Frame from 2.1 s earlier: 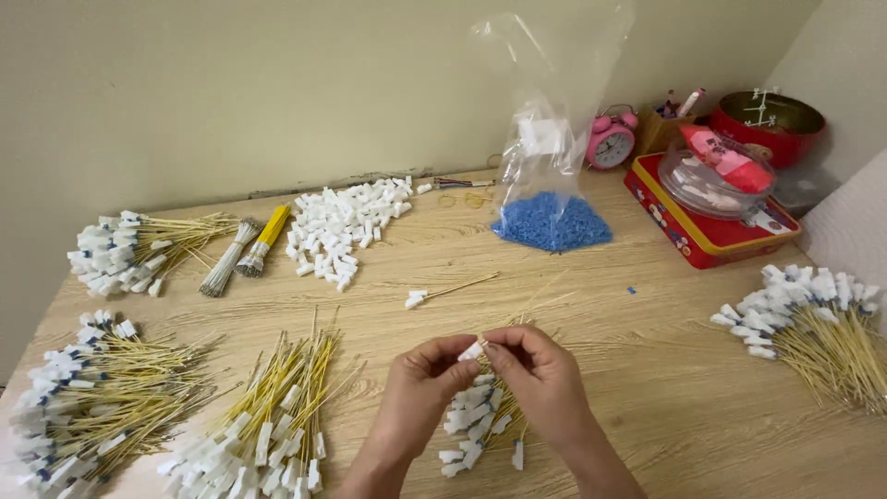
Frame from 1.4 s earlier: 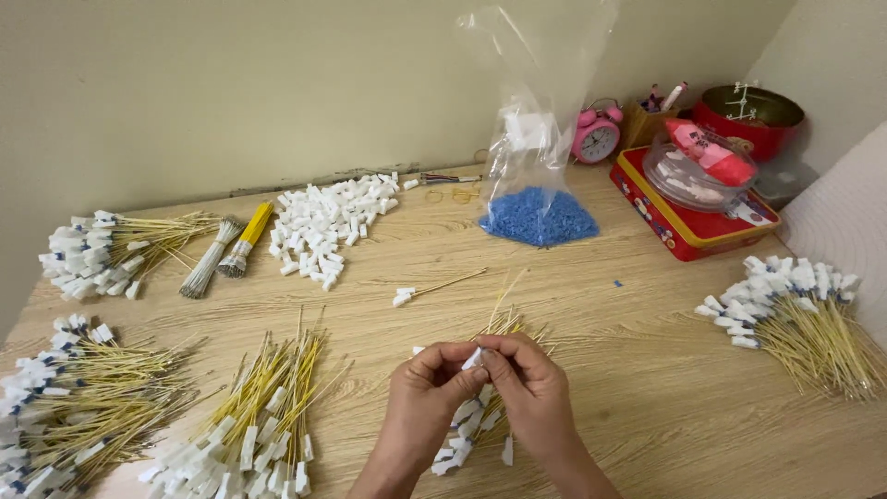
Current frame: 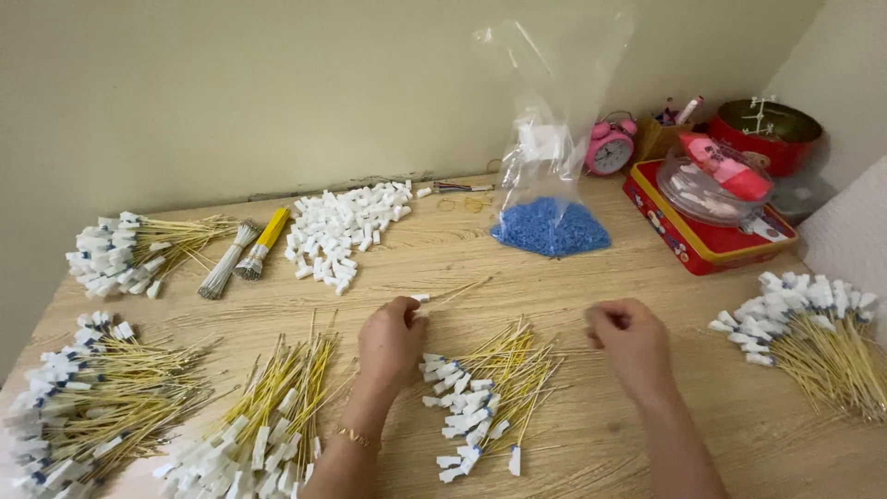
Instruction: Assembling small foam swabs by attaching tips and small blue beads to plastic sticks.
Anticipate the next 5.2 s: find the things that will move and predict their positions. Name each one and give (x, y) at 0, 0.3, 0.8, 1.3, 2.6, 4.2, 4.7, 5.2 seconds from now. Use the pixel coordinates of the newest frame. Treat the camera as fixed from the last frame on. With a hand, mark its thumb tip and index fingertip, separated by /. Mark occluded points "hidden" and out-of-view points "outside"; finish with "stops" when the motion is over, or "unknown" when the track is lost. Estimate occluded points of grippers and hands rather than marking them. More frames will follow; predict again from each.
clear plastic bag of blue beads: (549, 172) (549, 172) (549, 172) (549, 172) (549, 172) (558, 236) (439, 205) (442, 198)
white-tipped yellow swab: (432, 305) (488, 311) (503, 334) (507, 342) hidden hidden hidden hidden
small blue bead: (592, 316) (507, 344) (491, 366) hidden hidden hidden hidden hidden
left hand: (422, 319)/(415, 306) (459, 352)/(464, 340) (479, 377)/(488, 358) (487, 385)/(486, 365) (418, 305)/(410, 283) (539, 239)/(547, 230) (447, 227)/(442, 207) (449, 222)/(442, 202)
right hand: (594, 313)/(599, 315) (511, 354)/(505, 344) (501, 366)/(490, 358) (492, 370)/(483, 364) (575, 322)/(571, 303) (848, 385)/(853, 361) unknown

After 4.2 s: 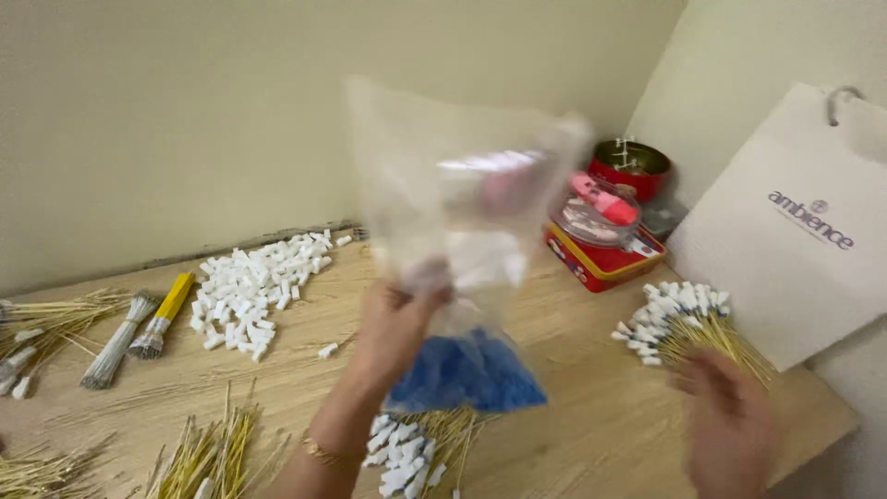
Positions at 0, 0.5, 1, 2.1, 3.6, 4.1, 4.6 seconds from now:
clear plastic bag of blue beads: (462, 277) (347, 257) (349, 249) (351, 263) (368, 271) (371, 283) (354, 273)
knife with blue handle: hidden hidden hidden hidden hidden (477, 234) (478, 199)
left hand: (444, 283)/(451, 273) (358, 278)/(350, 259) (359, 274)/(350, 254) (376, 293)/(357, 269) (339, 254)/(329, 249) (384, 297)/(333, 219) (302, 214)/(295, 172)

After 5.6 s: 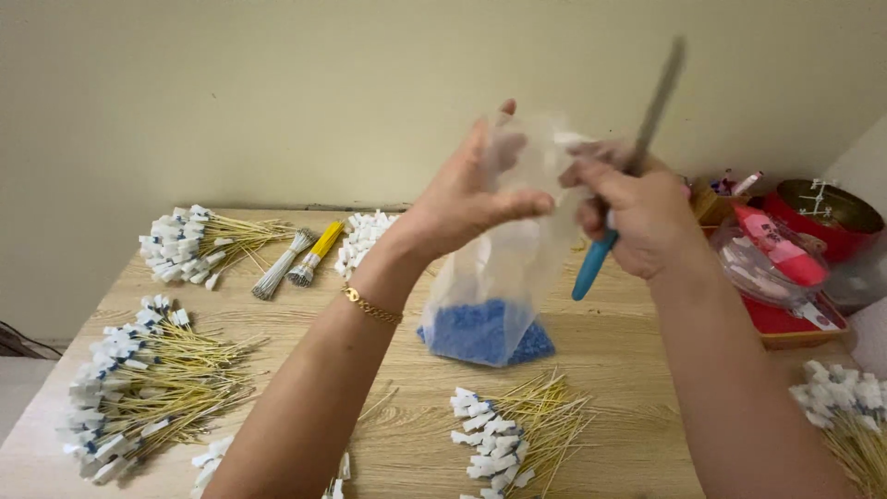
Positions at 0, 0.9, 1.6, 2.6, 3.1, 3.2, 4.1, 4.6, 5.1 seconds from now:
clear plastic bag of blue beads: (499, 263) (550, 249) (580, 204) (568, 193) (533, 261) (529, 270) (546, 259) (527, 255) (536, 275)
knife with blue handle: (631, 173) (724, 199) (808, 246) (800, 201) (648, 137) (615, 137) (544, 280) (511, 286) (527, 298)
left hand: (550, 193)/(509, 102) (422, 324)/(419, 319) (402, 220)/(416, 226) (422, 210)/(417, 204) (562, 185)/(512, 77) (598, 198)/(558, 78) (501, 140)/(521, 156) (520, 186)/(510, 165) (498, 241)/(496, 224)
right hand: (586, 161)/(575, 157) (694, 166)/(687, 171) (790, 200)/(785, 205) (785, 156)/(773, 157) (608, 111)/(596, 116) (575, 122)/(566, 129) (621, 230)/(541, 278) (552, 234)/(528, 264) (552, 249)/(537, 265)

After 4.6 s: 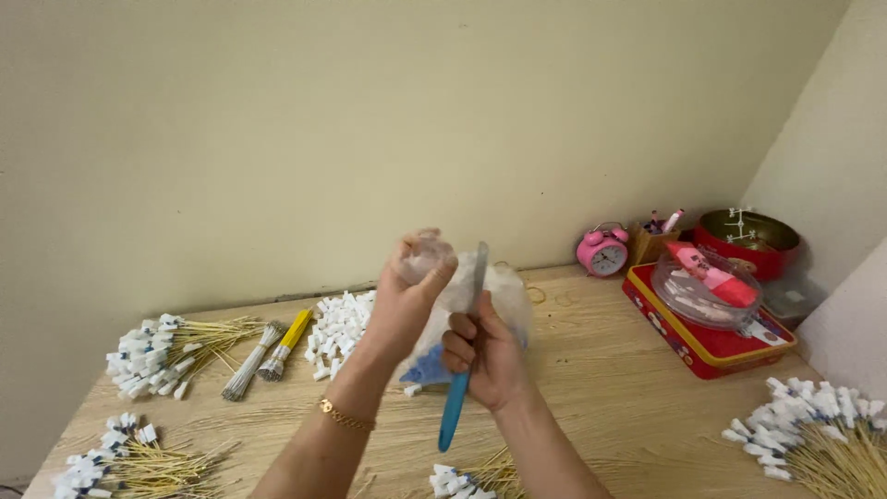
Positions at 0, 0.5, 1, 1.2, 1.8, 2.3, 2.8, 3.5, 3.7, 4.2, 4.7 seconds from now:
clear plastic bag of blue beads: (471, 316) (485, 333) (474, 340) (486, 340) (492, 315) (478, 333) (476, 333) (424, 334) (442, 341) (515, 341) (518, 333)
knife with blue handle: (464, 347) (481, 356) (516, 366) (547, 341) (572, 296) (553, 301) (566, 274) (732, 224) (614, 253) (553, 275) (586, 305)
left hand: (449, 257)/(442, 239) (447, 306)/(445, 290) (450, 285)/(443, 284) (450, 279)/(446, 280) (483, 282)/(467, 270) (521, 321)/(469, 241) (480, 261)/(458, 246) (446, 284)/(425, 272) (477, 295)/(458, 271) (448, 255)/(441, 273) (473, 234)/(459, 246)
right hand: (493, 292)/(476, 323) (495, 306)/(485, 323) (526, 327)/(490, 318) (535, 351)/(545, 321) (520, 287)/(547, 231) (509, 292)/(516, 254) (513, 265)/(538, 242) (704, 226)/(738, 212) (574, 281)/(607, 238) (521, 276)/(524, 269) (547, 312)/(554, 285)

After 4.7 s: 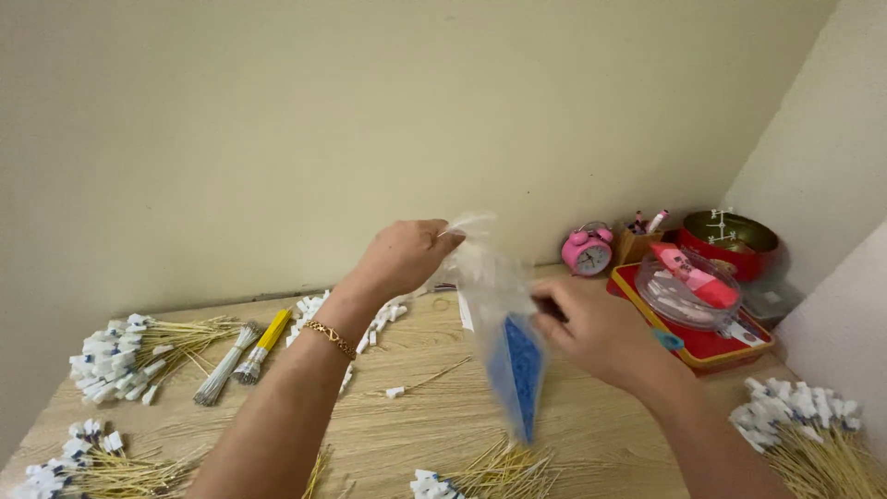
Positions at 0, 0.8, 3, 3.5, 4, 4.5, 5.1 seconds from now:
clear plastic bag of blue beads: (506, 333) (480, 346) (470, 333) (470, 333) (470, 333) (471, 317) (443, 333)
knife with blue handle: (575, 308) (538, 285) hidden hidden hidden hidden hidden
left hand: (461, 235)/(447, 245) (510, 303)/(505, 279) outside unknown
right hand: (536, 316)/(543, 288) (506, 287)/(510, 248) unknown

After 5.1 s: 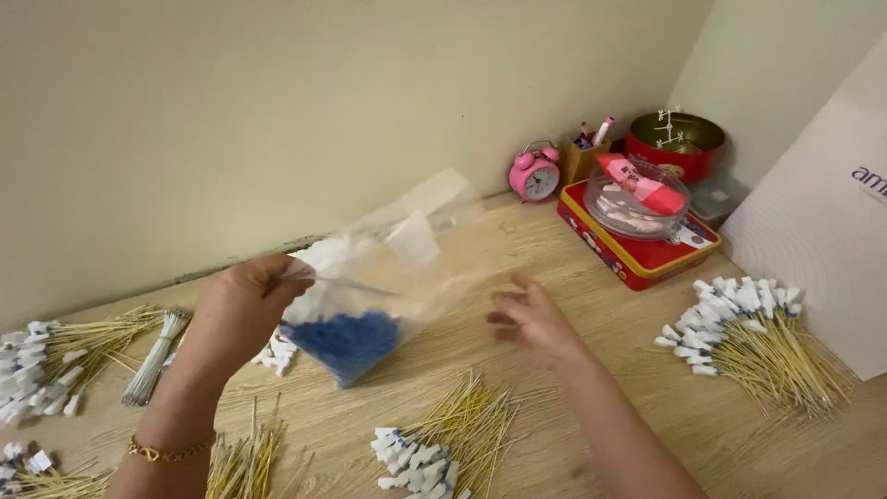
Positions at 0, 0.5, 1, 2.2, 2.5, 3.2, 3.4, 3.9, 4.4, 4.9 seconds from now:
clear plastic bag of blue beads: (374, 291) (386, 313) (401, 317) (398, 296) (392, 293) (355, 276) (382, 285) (452, 192) (469, 193) (470, 204)
white-tipped yellow swab: (360, 341) (360, 341) (360, 341) (360, 341) (360, 341) (360, 341) (360, 341) (360, 341) (360, 341) (334, 362)
left hand: (309, 281)/(303, 281) (339, 276)/(338, 271) (356, 287)/(321, 229) (317, 291)/(334, 292) (309, 292)/(326, 293) (298, 314)/(336, 303) (325, 316)/(362, 302) (358, 333)/(352, 317) (319, 367)/(306, 349) (334, 364)/(327, 358)
right hand: (498, 297)/(509, 276) (492, 304)/(478, 300) (447, 327)/(432, 316) (515, 336)/(499, 324) (481, 303)/(471, 290) (340, 211)/(336, 215) (336, 190)/(336, 193) (460, 85)/(462, 87) (485, 149)/(494, 88) (535, 317)/(534, 306)

